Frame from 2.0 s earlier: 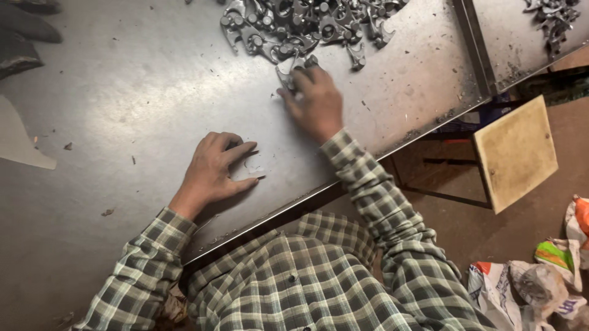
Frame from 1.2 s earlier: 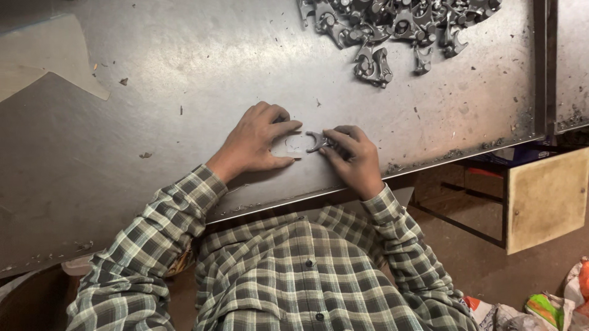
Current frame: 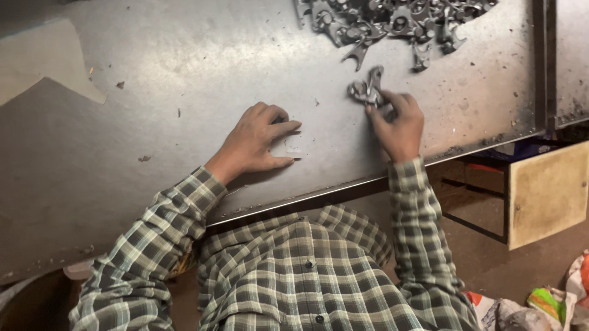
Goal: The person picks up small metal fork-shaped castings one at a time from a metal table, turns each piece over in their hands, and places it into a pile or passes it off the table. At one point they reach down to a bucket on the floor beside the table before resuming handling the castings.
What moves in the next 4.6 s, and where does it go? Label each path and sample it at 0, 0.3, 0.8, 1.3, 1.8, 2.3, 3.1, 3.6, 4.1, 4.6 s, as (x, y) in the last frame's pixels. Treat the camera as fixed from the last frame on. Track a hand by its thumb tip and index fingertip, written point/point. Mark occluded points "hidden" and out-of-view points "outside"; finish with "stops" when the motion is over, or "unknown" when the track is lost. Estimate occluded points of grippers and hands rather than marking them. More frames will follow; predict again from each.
small metal fork casting: (375, 99) (374, 120) (326, 144) (311, 144) hidden hidden hidden hidden hidden hidden
small metal fork casting: (360, 92) (353, 110) (353, 110) (353, 110) (351, 113) (339, 136) (319, 144) hidden hidden hidden
small metal fork casting: (375, 80) (374, 102) (379, 107) (379, 107) (379, 107) (379, 107) (379, 107) (379, 107) (362, 121) (309, 142)
right hand: (369, 109)/(382, 93) (376, 127)/(384, 119) (330, 153)/(336, 137) (317, 153)/(321, 135) (346, 120)/(356, 103) (345, 143)/(351, 127) (338, 153)/(333, 132) (491, 75)/(517, 46) (370, 128)/(369, 112) (316, 150)/(318, 134)

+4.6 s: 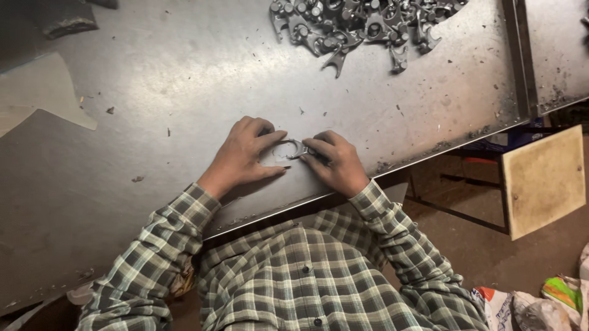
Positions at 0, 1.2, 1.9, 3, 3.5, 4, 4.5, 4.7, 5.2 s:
bunch of metal fork castings: hidden (389, 14) (354, 61) (346, 60) stops
small metal fork casting: hidden hidden hidden (305, 113) (316, 133) (310, 148) (308, 151) hidden hidden
small metal fork casting: hidden hidden hidden (339, 122) (342, 119) (342, 119) (342, 119) (343, 121) (298, 152)
right hand: (305, 157)/(306, 141) outside (352, 88)/(361, 60) (338, 130)/(344, 114) (314, 140)/(319, 130) (310, 156)/(313, 137) (316, 153)/(312, 139) (349, 131)/(348, 114) (305, 159)/(306, 142)

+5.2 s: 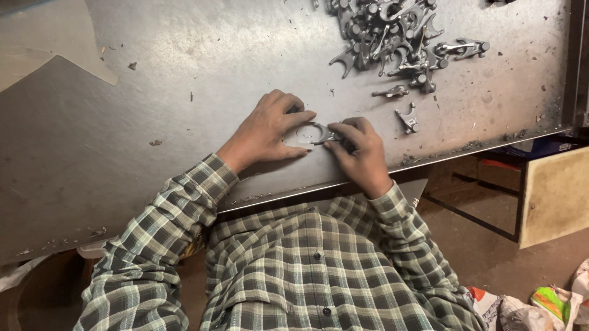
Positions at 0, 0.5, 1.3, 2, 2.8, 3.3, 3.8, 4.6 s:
small metal fork casting: (323, 135) (383, 144) hidden hidden hidden hidden hidden hidden
small metal fork casting: (408, 119) (395, 126) (322, 134) (323, 134) (321, 133) (330, 133) (349, 132) (322, 132)
right hand: (328, 143)/(332, 125) (386, 145)/(388, 123) (328, 143)/(333, 126) (325, 142)/(326, 122) (325, 140)/(323, 120) (330, 140)/(336, 125) (346, 140)/(355, 117) (326, 140)/(325, 119)

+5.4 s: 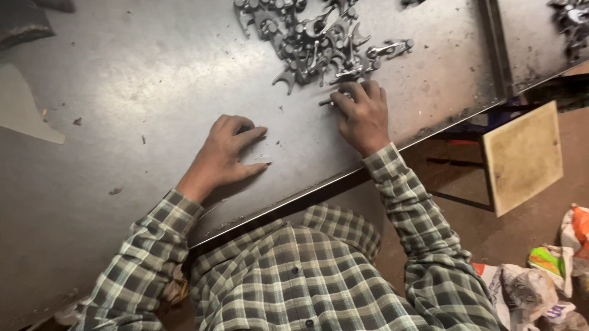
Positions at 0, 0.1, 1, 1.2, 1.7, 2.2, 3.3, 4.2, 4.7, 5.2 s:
small metal fork casting: (337, 99) (335, 105) (274, 145) (279, 145) (515, 15) hidden hidden hidden hidden hidden
small metal fork casting: hidden hidden (347, 74) (347, 74) (347, 74) (315, 123) hidden hidden hidden hidden
small metal fork casting: hidden hidden (361, 83) (361, 83) (361, 83) (361, 83) (353, 84) (274, 146) hidden hidden
small metal fork casting: hidden hidden hidden hidden hidden hidden (367, 66) (367, 66) (367, 66) (326, 136)
right hand: (340, 108)/(337, 95) (333, 113)/(327, 102) (282, 149)/(282, 133) (290, 152)/(289, 135) (386, 93)/(405, 65) (310, 133)/(314, 114) (345, 94)/(358, 82) (280, 155)/(276, 134) (372, 93)/(379, 93) (326, 142)/(328, 125)

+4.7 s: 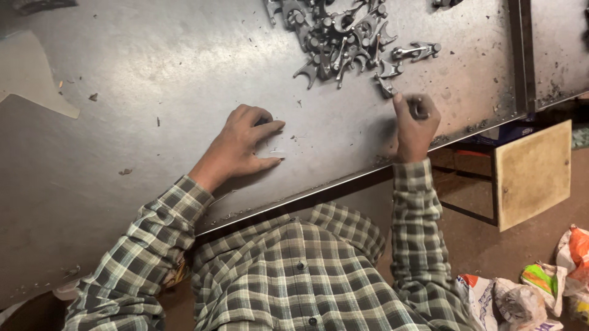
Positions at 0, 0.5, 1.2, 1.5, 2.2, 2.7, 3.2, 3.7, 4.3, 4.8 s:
small metal fork casting: (390, 69) (341, 135) (298, 141) (297, 141) (325, 130) (301, 144) (286, 140) (271, 127) (51, 163) (51, 163)
small metal fork casting: (385, 87) (385, 87) (385, 87) (385, 87) (385, 87) (385, 87) (385, 87) (385, 87) (367, 105) (300, 140)
right hand: (392, 96)/(400, 96) (340, 142)/(343, 125) (303, 146)/(300, 130) (304, 145)/(299, 130) (323, 131)/(323, 122) (301, 150)/(299, 132) (294, 150)/(290, 130) (284, 141)/(284, 123) (358, 115)/(365, 97) (299, 147)/(295, 130)

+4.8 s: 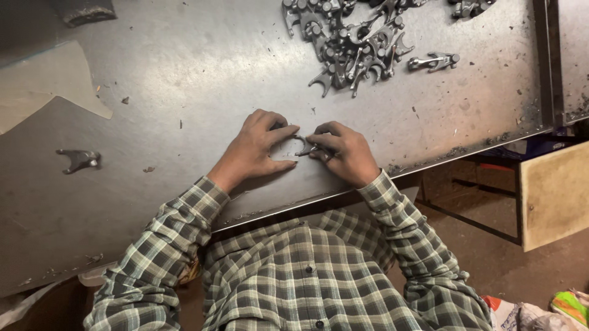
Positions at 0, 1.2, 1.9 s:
left hand: (292, 165)/(297, 129) (284, 160)/(288, 128) (283, 158)/(284, 122)
right hand: (312, 154)/(308, 137) (377, 137)/(400, 112) (384, 139)/(399, 121)

